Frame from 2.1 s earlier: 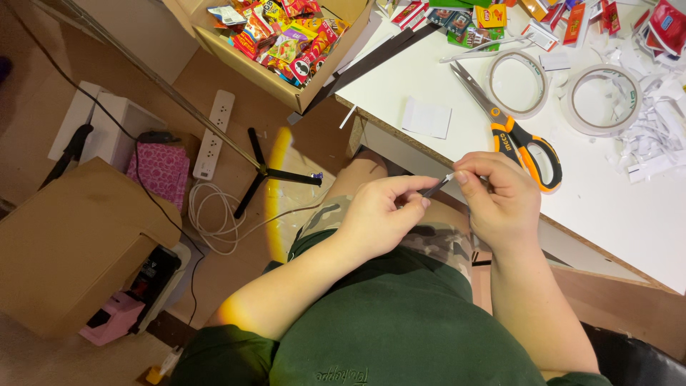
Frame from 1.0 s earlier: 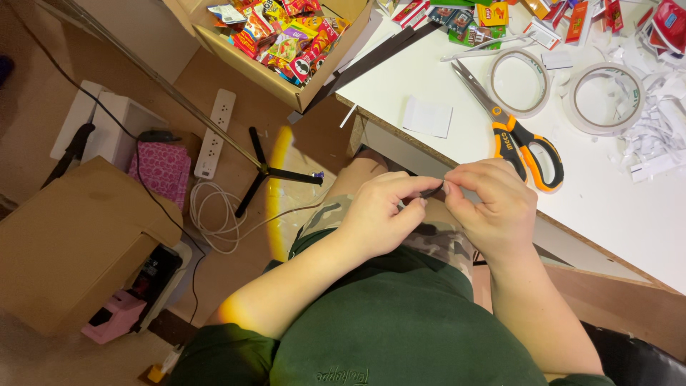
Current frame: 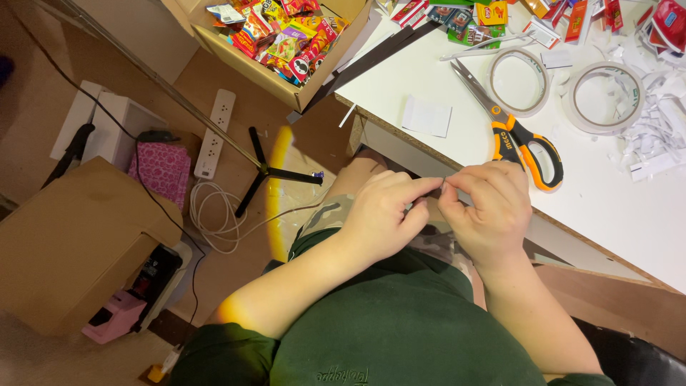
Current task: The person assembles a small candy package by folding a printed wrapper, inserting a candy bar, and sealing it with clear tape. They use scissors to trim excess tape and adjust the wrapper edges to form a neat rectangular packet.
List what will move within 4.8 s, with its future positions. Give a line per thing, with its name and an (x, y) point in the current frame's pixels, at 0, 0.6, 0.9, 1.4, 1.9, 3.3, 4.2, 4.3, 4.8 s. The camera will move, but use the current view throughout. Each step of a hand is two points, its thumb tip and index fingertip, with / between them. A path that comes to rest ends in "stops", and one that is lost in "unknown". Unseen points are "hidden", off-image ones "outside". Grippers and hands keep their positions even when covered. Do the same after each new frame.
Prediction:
small black strip: (437, 190) (431, 183) (433, 187) (432, 188) (430, 188) (427, 180) (427, 184) (427, 184) (429, 194)
left hand: (421, 199)/(438, 184) (418, 193)/(435, 178) (425, 193)/(435, 182) (427, 190)/(433, 191) (423, 192)/(427, 192) (424, 198)/(426, 189) (426, 202)/(417, 159) (429, 201)/(427, 175) (421, 197)/(429, 189)
right hand: (450, 177)/(449, 183) (462, 179)/(463, 180) (443, 184)/(445, 182) (431, 199)/(436, 189) (425, 196)/(431, 188) (518, 171)/(492, 192) (579, 160)/(595, 114) (546, 156)/(562, 118) (438, 187)/(447, 183)

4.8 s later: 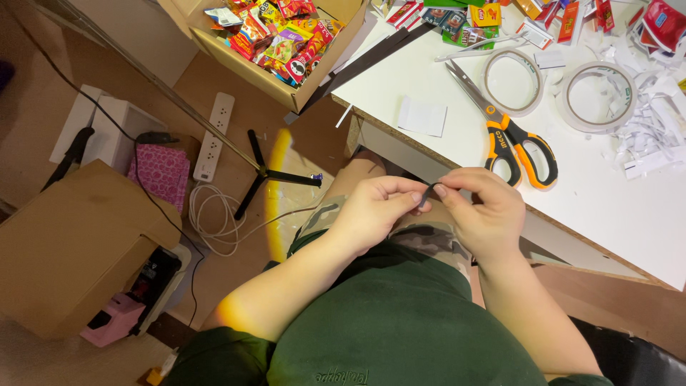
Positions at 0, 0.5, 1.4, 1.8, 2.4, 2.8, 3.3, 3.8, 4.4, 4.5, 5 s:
orange and black scissors: (502, 125) (502, 125) (502, 125) (502, 125) (502, 124) (510, 135) (459, 199) (450, 202) (456, 203) (453, 202) (488, 161)
small black strip: (427, 193) (428, 188) (431, 198) (426, 193) (429, 178) (418, 163) (383, 126) (375, 125) (382, 131) (381, 130) (389, 137)
left hand: (419, 196)/(427, 188) (422, 191)/(423, 177) (420, 204)/(422, 166) (422, 203)/(425, 180) (423, 181)/(425, 186) (407, 166)/(414, 169) (373, 132)/(383, 128) (365, 126)/(374, 127) (371, 132)/(380, 138) (371, 133)/(381, 138) (382, 146)/(385, 148)
right hand: (436, 186)/(445, 182) (438, 203)/(427, 199) (437, 182)/(431, 189) (435, 186)/(430, 194) (515, 160)/(525, 130) (512, 175)/(531, 144) (483, 235)/(443, 207) (476, 235)/(440, 211) (477, 233)/(440, 218) (471, 235)/(439, 213) (492, 204)/(490, 161)

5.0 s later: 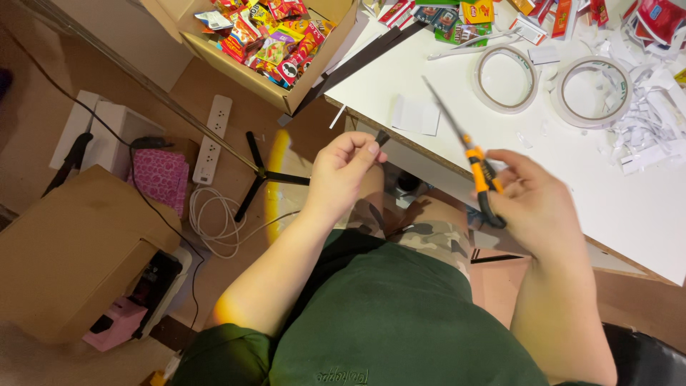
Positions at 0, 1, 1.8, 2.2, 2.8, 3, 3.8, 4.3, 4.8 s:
orange and black scissors: (475, 160) (507, 134) stops
thin white tape roll: (506, 78) (506, 78) (506, 78) (506, 70) (510, 73) (505, 102) (492, 153) (462, 183) (473, 183)
small black strip: (381, 137) (435, 152) (436, 140) stops
small black strip offcut: (385, 139) (440, 159) (445, 143) stops
left hand: (375, 146)/(378, 148) (433, 159)/(436, 163) (431, 144)/(428, 162) (424, 160)/(421, 173) (426, 157)/(430, 158) (430, 158)/(435, 155) (442, 165)/(442, 150) (432, 163)/(437, 151) (428, 175)/(419, 129)
right hand: (486, 202)/(484, 159) (444, 164)/(449, 159) (452, 153)/(454, 147) (498, 98)/(500, 110) (501, 115)/(502, 107) (521, 129)/(507, 128) (483, 185)/(474, 176) (424, 224)/(422, 212) (469, 228)/(458, 219)

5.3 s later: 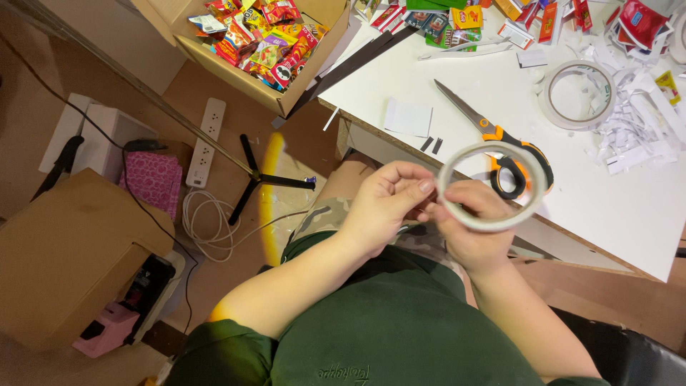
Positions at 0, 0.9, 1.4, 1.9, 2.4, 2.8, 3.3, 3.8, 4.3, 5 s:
thin white tape roll: (492, 187) (536, 171) (522, 164) (525, 164) (521, 167) (521, 175) (524, 193) (513, 183) (510, 183) (510, 195)
small black strip: (427, 144) (428, 142) (430, 168) (434, 178) (431, 182) (430, 182) (435, 186) (434, 191) (439, 188) (431, 189)
left hand: (433, 183)/(431, 176) (424, 147)/(416, 161) (421, 170)/(422, 172) (425, 183)/(429, 182) (424, 184)/(427, 182) (425, 189)/(425, 186) (419, 190)/(422, 191) (424, 196)/(425, 198) (428, 190)/(433, 192) (424, 186)/(425, 191)
right hand: (430, 206)/(446, 194) (459, 165)/(483, 162) (440, 169)/(471, 161) (433, 180)/(467, 171) (430, 184)/(461, 176) (429, 186)/(458, 179) (442, 187)/(468, 185) (438, 188)/(468, 181) (442, 185)/(470, 179) (429, 194)/(453, 189)

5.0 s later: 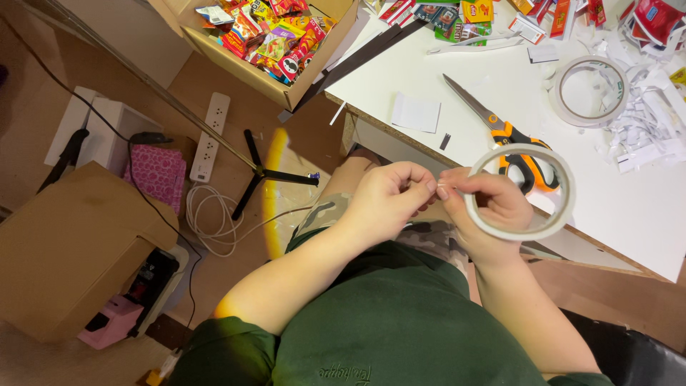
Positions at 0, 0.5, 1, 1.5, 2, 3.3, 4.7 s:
thin white tape roll: (520, 192) (533, 193) (527, 187) (514, 180) (515, 162) (513, 211) (525, 200)
small black strip: (438, 186) (449, 197) (438, 187) (431, 187) (386, 136) (385, 112) (385, 112)
small black strip offcut: (445, 142) (445, 142) (445, 142) (445, 142) (445, 142) (432, 186) (439, 185)
left hand: (431, 182)/(432, 188) (442, 193)/(450, 197) (430, 189)/(436, 185) (424, 194)/(423, 171) (384, 143)/(384, 136) (427, 174)/(433, 167) (429, 191)/(432, 183)
right hand: (436, 191)/(460, 186) (458, 203)/(487, 203) (446, 187)/(486, 167) (436, 183)/(480, 160) (442, 155)/(470, 136) (433, 205)/(452, 201) (460, 174)/(488, 175)

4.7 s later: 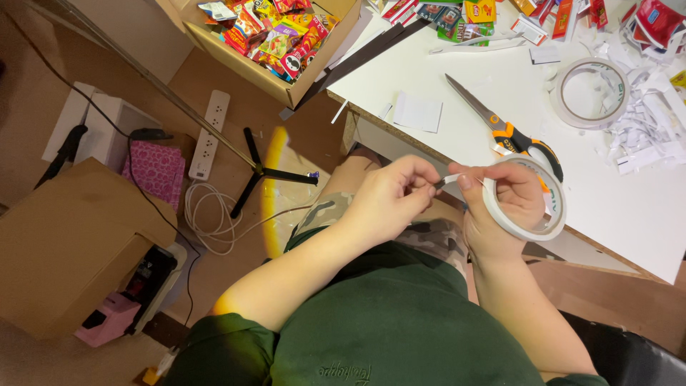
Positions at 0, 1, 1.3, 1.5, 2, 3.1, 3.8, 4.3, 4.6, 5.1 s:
thin white tape roll: (524, 199) (515, 195) (515, 193) (515, 195) (516, 199) (519, 195) (517, 185) (523, 204) (520, 202) (535, 213)
small black strip offcut: (439, 183) (439, 189) (439, 191) (439, 192) (437, 193) (438, 193) (441, 195) (430, 189) (434, 189) (439, 198)
left hand: (429, 190)/(433, 181) (430, 203)/(432, 161) (426, 198)/(433, 156) (426, 199)/(434, 155) (425, 199)/(433, 154) (455, 210)/(439, 171) (438, 195)/(436, 202) (428, 191)/(424, 198) (431, 192)/(432, 194) (436, 195)/(442, 197)
right hand: (460, 173)/(488, 174) (442, 192)/(466, 181) (444, 193)/(467, 181) (442, 194)/(465, 183) (437, 194)/(460, 185) (447, 186)/(473, 178) (445, 191)/(469, 181) (439, 188)/(470, 179) (435, 196)/(464, 194) (439, 203)/(467, 206)

